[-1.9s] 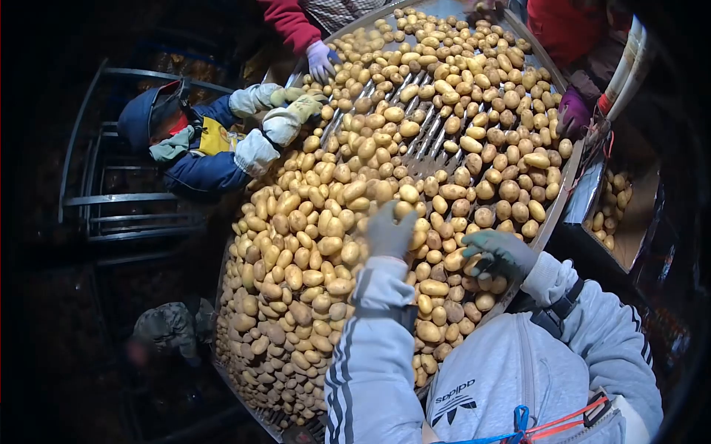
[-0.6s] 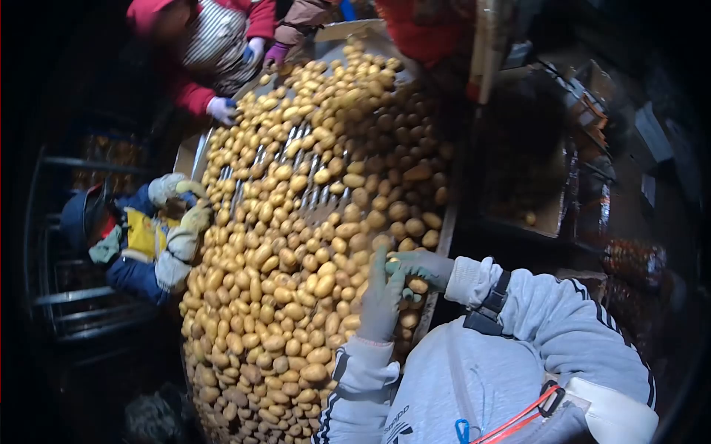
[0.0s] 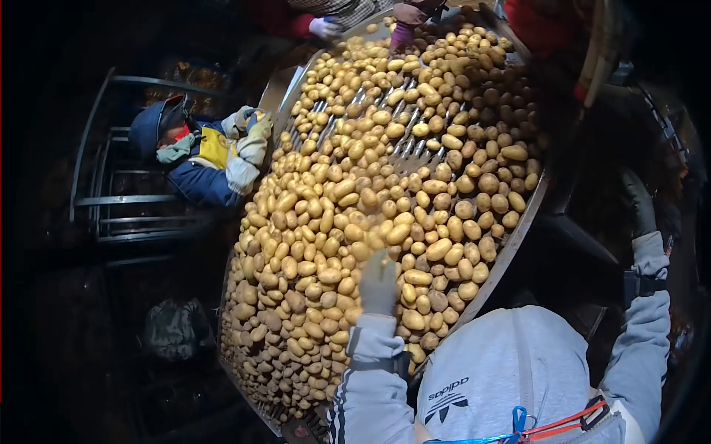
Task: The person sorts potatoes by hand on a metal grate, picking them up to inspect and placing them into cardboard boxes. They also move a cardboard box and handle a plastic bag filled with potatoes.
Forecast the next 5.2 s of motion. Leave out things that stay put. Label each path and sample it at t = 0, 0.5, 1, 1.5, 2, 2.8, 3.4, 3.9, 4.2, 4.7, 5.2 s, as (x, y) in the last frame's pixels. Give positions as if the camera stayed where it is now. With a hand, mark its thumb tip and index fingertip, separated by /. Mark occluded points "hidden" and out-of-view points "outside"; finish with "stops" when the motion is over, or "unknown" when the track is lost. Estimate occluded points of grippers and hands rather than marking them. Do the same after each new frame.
oval yellow potato: hidden hidden (446, 268) (445, 282) (444, 296) (479, 277) hidden hidden hidden hidden hidden
oval yellow potato: hidden hidden (358, 225) (439, 265) (445, 282) (487, 258) hidden hidden hidden hidden hidden
golden potato: hidden hidden hidden hidden hidden hidden hidden hidden hidden (501, 226) (537, 245)
left hand: (393, 264)/(386, 252) (373, 252)/(357, 234) (359, 232)/(351, 217) (444, 263)/(430, 245) (391, 270)/(374, 256) (471, 272)/(465, 246) (411, 238)/(401, 221) (382, 254)/(392, 238) (383, 291)/(384, 280) (423, 240)/(422, 230) (475, 190)/(465, 174)
right hand: (622, 185)/(618, 171) (468, 210)/(460, 215) (432, 264)/(420, 257) (431, 239)/(420, 256) (426, 268)/(423, 294) (473, 237)/(455, 249) (632, 167)/(623, 156) (470, 210)/(464, 205) (456, 218)/(456, 207) (488, 206)/(478, 215) (529, 222)/(517, 220)

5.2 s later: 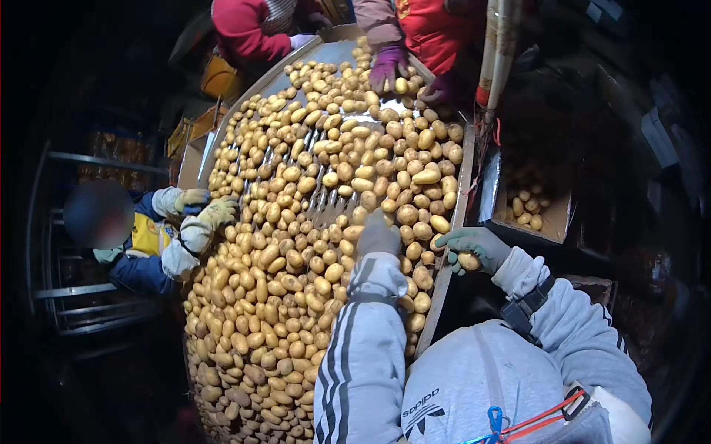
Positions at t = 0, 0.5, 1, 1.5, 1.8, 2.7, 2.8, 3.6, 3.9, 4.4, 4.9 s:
golden potato: (469, 262) (526, 191) hidden hidden hidden hidden hidden hidden hidden hidden hidden
smooth yellow potato: hidden hidden hidden hidden hidden hidden hidden (366, 270) (351, 287) (370, 278) (429, 279)
round yellow potato: hidden hidden hidden hidden hidden hidden hidden hidden hidden (350, 297) (407, 273)
left hand: (395, 225)/(381, 213) (486, 182)/(467, 169) (346, 288)/(318, 278) (401, 224)/(384, 199) (340, 301)/(316, 284) (345, 261)/(336, 249) (337, 269)/(325, 255) (374, 295)/(353, 266) (356, 293)/(350, 280) (350, 300)/(351, 285) (420, 285)/(390, 259)
right hand: (454, 243)/(441, 244) (521, 168)/(511, 161) (470, 196)/(461, 187) (397, 202)/(394, 188) (422, 276)/(414, 272) (404, 215)/(397, 214) (414, 228)/(407, 230) (403, 256)/(397, 257) (391, 269)/(380, 257) (376, 278)/(369, 273) (415, 264)/(395, 265)

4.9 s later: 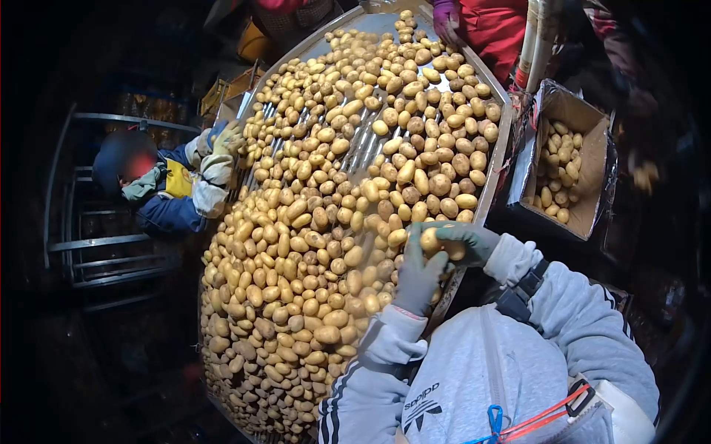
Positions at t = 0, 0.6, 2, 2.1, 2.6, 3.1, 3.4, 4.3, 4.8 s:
large oval yellow potato: hidden hidden (378, 332) (378, 332) (378, 332) (378, 332) (379, 284) (531, 202) hidden
left hand: (442, 254)/(416, 224) (354, 260)/(346, 251) (353, 298)/(351, 288) (347, 297)/(347, 288) (355, 322)/(354, 313) (362, 290)/(372, 281) (362, 287)/(377, 277) (538, 200)/(537, 191) (448, 226)/(446, 218)
right hand: (440, 230)/(420, 231) (580, 171)/(577, 160) (357, 281)/(348, 268) (353, 283)/(343, 270) (350, 290)/(350, 280) (367, 284)/(382, 295) (399, 266)/(391, 262) (464, 259)/(463, 270) (453, 259)/(451, 266)

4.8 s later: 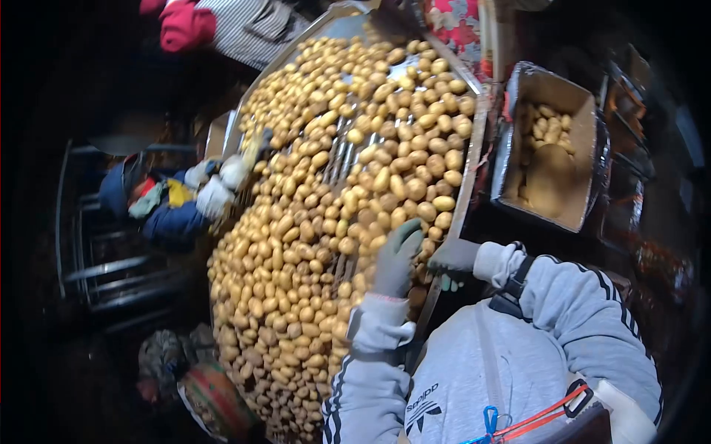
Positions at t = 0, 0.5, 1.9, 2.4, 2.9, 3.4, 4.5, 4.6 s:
long yellow potato: hidden hidden (356, 307) (394, 265) (407, 232) (431, 230) (606, 322) (603, 326)
left hand: (416, 235)/(417, 225) (360, 341)/(355, 333) (353, 307)/(355, 295) (346, 298)/(330, 287) stops
right hand: (431, 264)/(432, 269) (423, 263)/(429, 275) (395, 289)/(405, 291) (389, 266)/(378, 265) (401, 208)/(388, 242) (429, 216)/(412, 223) (613, 316)/(611, 310) (610, 320)/(609, 315)

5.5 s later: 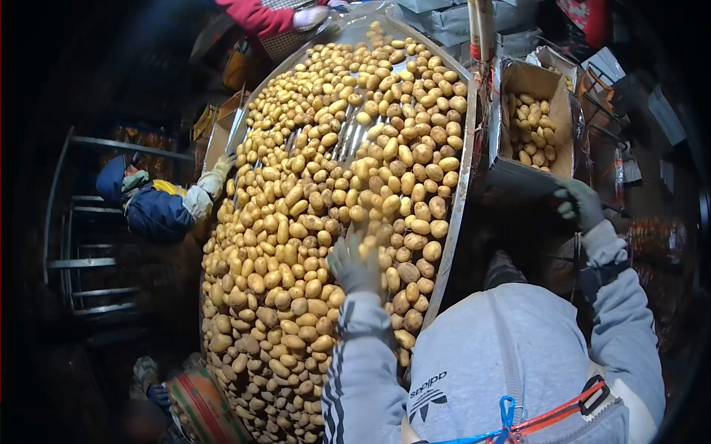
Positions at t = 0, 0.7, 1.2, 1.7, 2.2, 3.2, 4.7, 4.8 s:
plump golden potato: hidden (429, 249) (420, 254) (424, 251) (422, 252) (425, 254) (491, 233) (492, 234)
long brownish potato: hidden hidden hidden hidden hidden (303, 299) (462, 217) (463, 218)
left hand: (375, 251)/(353, 234) (366, 276)/(346, 264) (355, 283)/(332, 274) (341, 296)/(314, 297) (345, 248)/(312, 245) (289, 298)/(293, 281) (469, 227)/(456, 200) (468, 226)/(458, 203)
right hand: (568, 180)/(559, 181) (415, 233)/(411, 233) (410, 247)/(407, 250) (407, 236)/(403, 252) (404, 238)/(405, 255) (410, 243)/(408, 258) (471, 193)/(461, 221) (472, 196)/(463, 225)

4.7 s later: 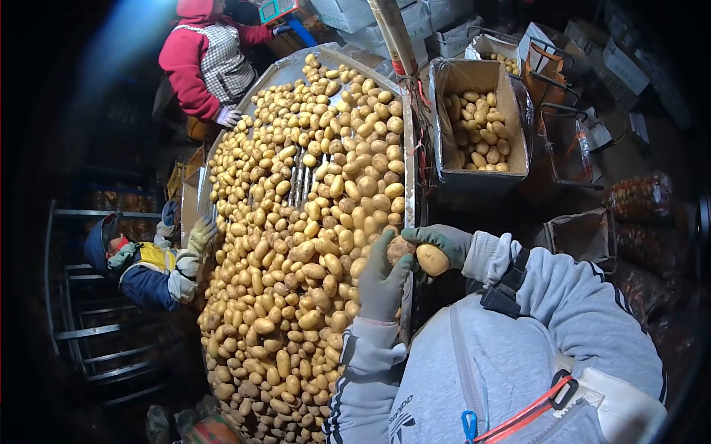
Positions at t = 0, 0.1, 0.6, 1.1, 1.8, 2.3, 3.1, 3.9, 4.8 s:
plump golden potato: (432, 260) (434, 260) (437, 262) (458, 244) (579, 228) hidden hidden hidden hidden
long brownish potato: (400, 251) (402, 251) (399, 250) (421, 228) (555, 213) (590, 176) hidden hidden hidden
oval tan potato: hidden hidden hidden hidden hidden hidden (351, 270) (404, 234) hidden
left hand: (408, 259)/(393, 234) (407, 258)/(396, 236) (389, 261)/(385, 241) (388, 256)/(379, 235) (382, 234)/(383, 224) (377, 233)/(376, 224) (326, 308)/(320, 300) (325, 243)/(309, 227) (297, 237)/(285, 223)
right hand: (404, 225)/(400, 254) (406, 228)/(404, 257) (409, 243)/(394, 248) (435, 229)/(412, 222) (564, 210)/(554, 208) (581, 166)/(582, 163) (355, 277)/(346, 270) (381, 224)/(376, 232) (455, 112)/(447, 114)

